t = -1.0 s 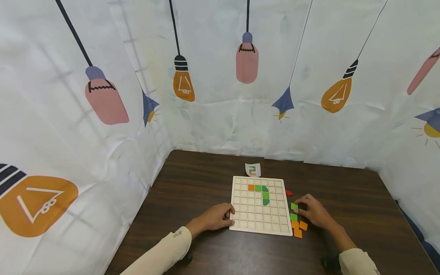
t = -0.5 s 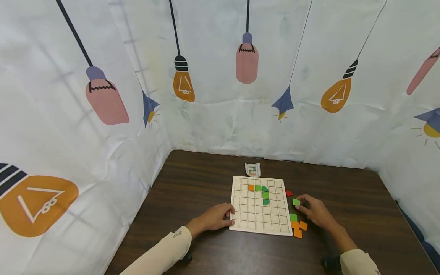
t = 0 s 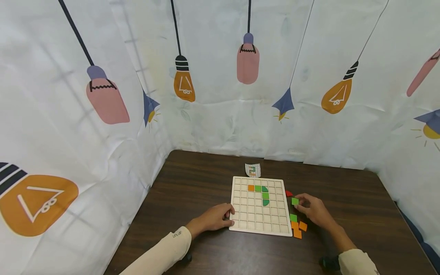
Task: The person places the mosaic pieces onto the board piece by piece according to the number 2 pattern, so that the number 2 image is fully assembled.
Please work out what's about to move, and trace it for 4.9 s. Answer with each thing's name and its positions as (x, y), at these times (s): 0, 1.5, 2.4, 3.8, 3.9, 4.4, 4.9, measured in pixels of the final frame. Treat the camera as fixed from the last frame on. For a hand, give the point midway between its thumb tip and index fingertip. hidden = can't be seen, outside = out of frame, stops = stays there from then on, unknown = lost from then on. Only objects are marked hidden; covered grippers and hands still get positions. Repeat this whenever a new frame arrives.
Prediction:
light green square tile: (295, 202) (273, 200) (263, 201) (258, 202) stops
right hand: (291, 204) (269, 203) (259, 203) (253, 205) stops

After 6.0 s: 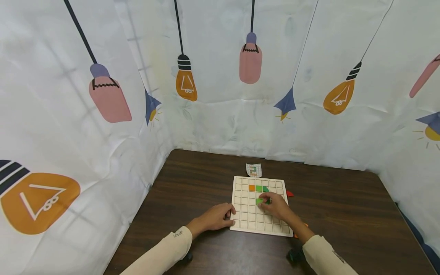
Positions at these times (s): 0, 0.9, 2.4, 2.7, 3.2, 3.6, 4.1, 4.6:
right hand: (253, 204) (282, 194) (285, 196) (285, 197) (284, 196) (284, 196) (282, 195) (280, 196)

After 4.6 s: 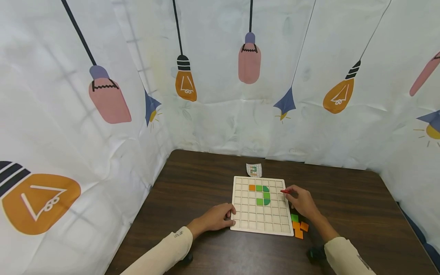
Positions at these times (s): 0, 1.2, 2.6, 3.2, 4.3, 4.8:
red quarter-circle tile: (285, 192) (274, 195) (261, 198) (257, 200) (253, 200) (252, 200)
right hand: (280, 195) (269, 198) (256, 201) (252, 202) (247, 203) (246, 204)

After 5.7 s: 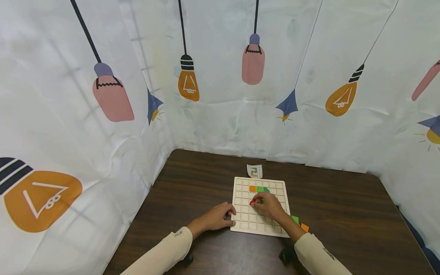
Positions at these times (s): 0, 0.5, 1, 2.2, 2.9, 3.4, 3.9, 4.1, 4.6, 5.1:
light green square tile: (296, 219) (296, 219) hidden (294, 217) (295, 215) (295, 215) (297, 212) (298, 209) (296, 207) (289, 203)
right hand: (246, 205) (246, 205) (261, 200) (289, 216) (290, 217) (290, 218) (292, 215) (293, 213) (291, 210) (284, 206)

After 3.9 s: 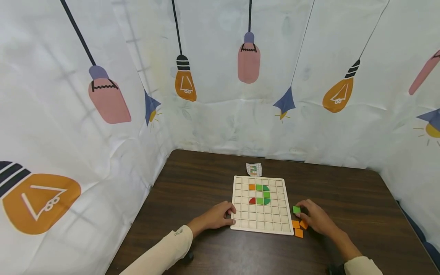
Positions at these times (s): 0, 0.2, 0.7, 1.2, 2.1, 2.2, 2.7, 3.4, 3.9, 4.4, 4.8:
light green square tile: (296, 210) (297, 207) (295, 205) (288, 201) (271, 202) (269, 202) (262, 203) (255, 206) (252, 207) stops
right hand: (292, 213) (293, 211) (291, 208) (283, 204) (265, 205) (264, 205) (257, 206) (249, 209) (246, 211) stops

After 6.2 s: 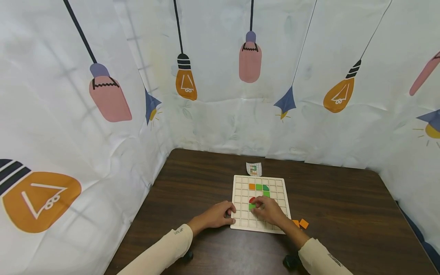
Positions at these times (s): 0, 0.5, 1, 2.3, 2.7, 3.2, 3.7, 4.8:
orange square tile: (304, 223) (304, 223) (304, 223) (304, 224) (304, 224) (304, 222) (304, 221) (296, 210)
right hand: (246, 210) (265, 210) (294, 220) (298, 227) (297, 227) (298, 226) (297, 223) (290, 213)

